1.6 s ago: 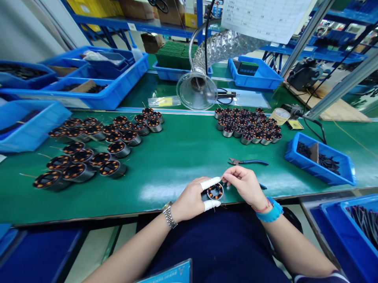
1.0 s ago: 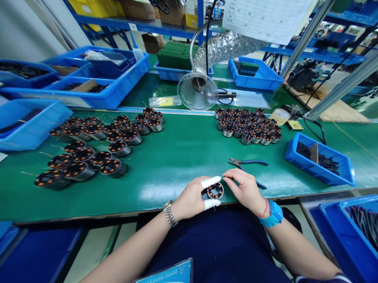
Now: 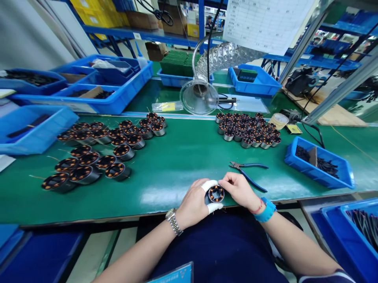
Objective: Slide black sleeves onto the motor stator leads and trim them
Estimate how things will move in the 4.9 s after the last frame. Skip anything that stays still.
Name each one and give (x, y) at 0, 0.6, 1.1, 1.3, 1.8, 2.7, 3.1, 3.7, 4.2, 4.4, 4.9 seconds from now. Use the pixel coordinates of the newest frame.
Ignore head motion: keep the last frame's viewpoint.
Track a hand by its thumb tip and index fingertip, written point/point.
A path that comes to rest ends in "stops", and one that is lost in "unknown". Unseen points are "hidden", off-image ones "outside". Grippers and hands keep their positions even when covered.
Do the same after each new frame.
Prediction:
copper-wound motor stator: (216, 194) (211, 204) (206, 195) (206, 196) (206, 192) (208, 189) (208, 187) stops
left hand: (221, 206)/(219, 185) (216, 222)/(220, 196) (213, 208)/(216, 190) (213, 209)/(217, 189) (199, 192)/(199, 188) (202, 190)/(202, 191) (181, 161)/(179, 159) (198, 187)/(198, 186) (210, 197)/(202, 175) (212, 191)/(209, 175) (218, 179)/(215, 172)
right hand: (218, 181)/(224, 189) (225, 194)/(225, 199) (219, 195)/(212, 197) (218, 202)/(210, 195) (215, 205)/(213, 181) (201, 196)/(210, 187) (202, 196)/(212, 185) (203, 196)/(210, 187) (214, 195)/(218, 178) (235, 180)/(242, 163) (245, 178)/(247, 167)

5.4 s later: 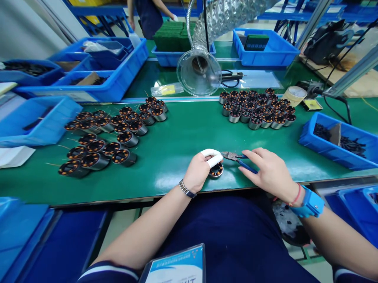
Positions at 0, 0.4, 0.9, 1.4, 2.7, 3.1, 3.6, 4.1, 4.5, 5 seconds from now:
copper-wound motor stator: (216, 170) (216, 170) (215, 170) (215, 169) (215, 170) (215, 170) (215, 169) (208, 124) (219, 105) (221, 104)
blue-handled cutting pliers: (239, 160) (239, 160) (239, 158) (230, 160) (224, 166) (224, 166) (240, 152) (253, 151) (253, 151) (255, 148)
left hand: (224, 157)/(223, 159) (223, 157)/(222, 159) (217, 159)/(214, 153) (215, 158)/(214, 157) (210, 165)/(209, 164) (210, 165)/(210, 164) (214, 174)/(207, 158) (217, 131)/(209, 119) (227, 103)/(224, 100) (179, 119)/(167, 114)
right hand: (242, 168)/(242, 153) (242, 168)/(243, 156) (242, 167)/(244, 153) (234, 169)/(236, 155) (229, 175)/(230, 160) (230, 175)/(230, 162) (241, 163)/(244, 150) (256, 161)/(257, 149) (259, 161)/(258, 152) (275, 152)/(273, 143)

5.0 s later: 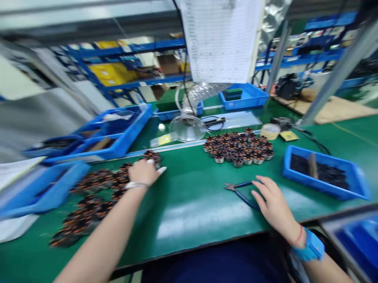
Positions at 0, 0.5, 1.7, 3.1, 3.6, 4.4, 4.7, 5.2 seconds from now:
copper-wound motor stator: (155, 164) (187, 199) (199, 224) stops
left hand: (168, 168)/(159, 165) (190, 209)/(190, 204) (201, 236)/(202, 211) stops
right hand: (256, 193)/(253, 183) (301, 161)/(297, 159) (205, 220)/(208, 225) (204, 205)/(203, 208) stops

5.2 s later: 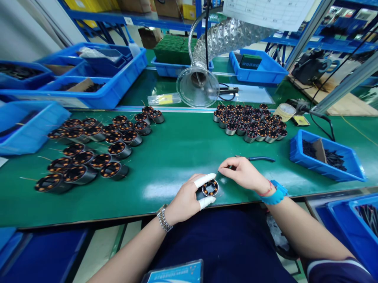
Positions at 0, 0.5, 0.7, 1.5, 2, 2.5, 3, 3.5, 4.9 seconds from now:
right hand: (221, 170)/(218, 174) (221, 170)/(217, 174) (221, 170)/(217, 173) (221, 170)/(219, 175) (222, 171)/(219, 175) (220, 171)/(218, 175) (217, 175)/(214, 178) stops

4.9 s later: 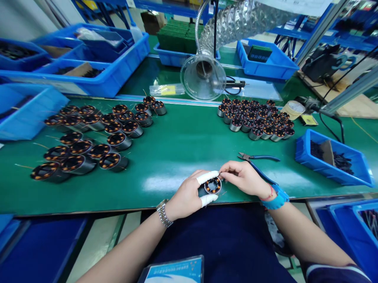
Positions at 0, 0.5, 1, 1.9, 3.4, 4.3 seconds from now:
copper-wound motor stator: (211, 186) (211, 186) (212, 185) (212, 211) (209, 186) (214, 185)
left hand: (216, 196)/(220, 176) (216, 196)/(221, 175) (216, 197)/(215, 167) (209, 230)/(222, 200) (201, 186)/(201, 183) (205, 185)/(206, 186)
right hand: (221, 175)/(219, 177) (222, 174)/(220, 176) (222, 171)/(217, 174) (232, 199)/(225, 197) (217, 200)/(217, 172) (207, 193)/(214, 182)

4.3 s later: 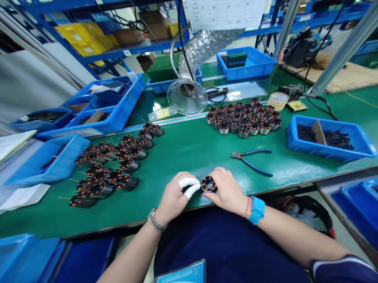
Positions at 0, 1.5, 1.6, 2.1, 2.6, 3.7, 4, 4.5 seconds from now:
blue-handled cutting pliers: (246, 158) (246, 158) (246, 158) (246, 158) (244, 157) (227, 168) stops
left hand: (199, 187)/(201, 187) (189, 179)/(186, 173) (200, 186)/(198, 182) (209, 195)/(199, 173) (207, 190)/(207, 168) (211, 169)/(211, 170) (211, 169)/(211, 170) (204, 172)/(203, 170)
right hand: (204, 194)/(209, 183) (204, 191)/(210, 181) (204, 192)/(210, 181) (205, 189)/(211, 181) (247, 167)/(252, 148) (231, 177)/(230, 163) stops

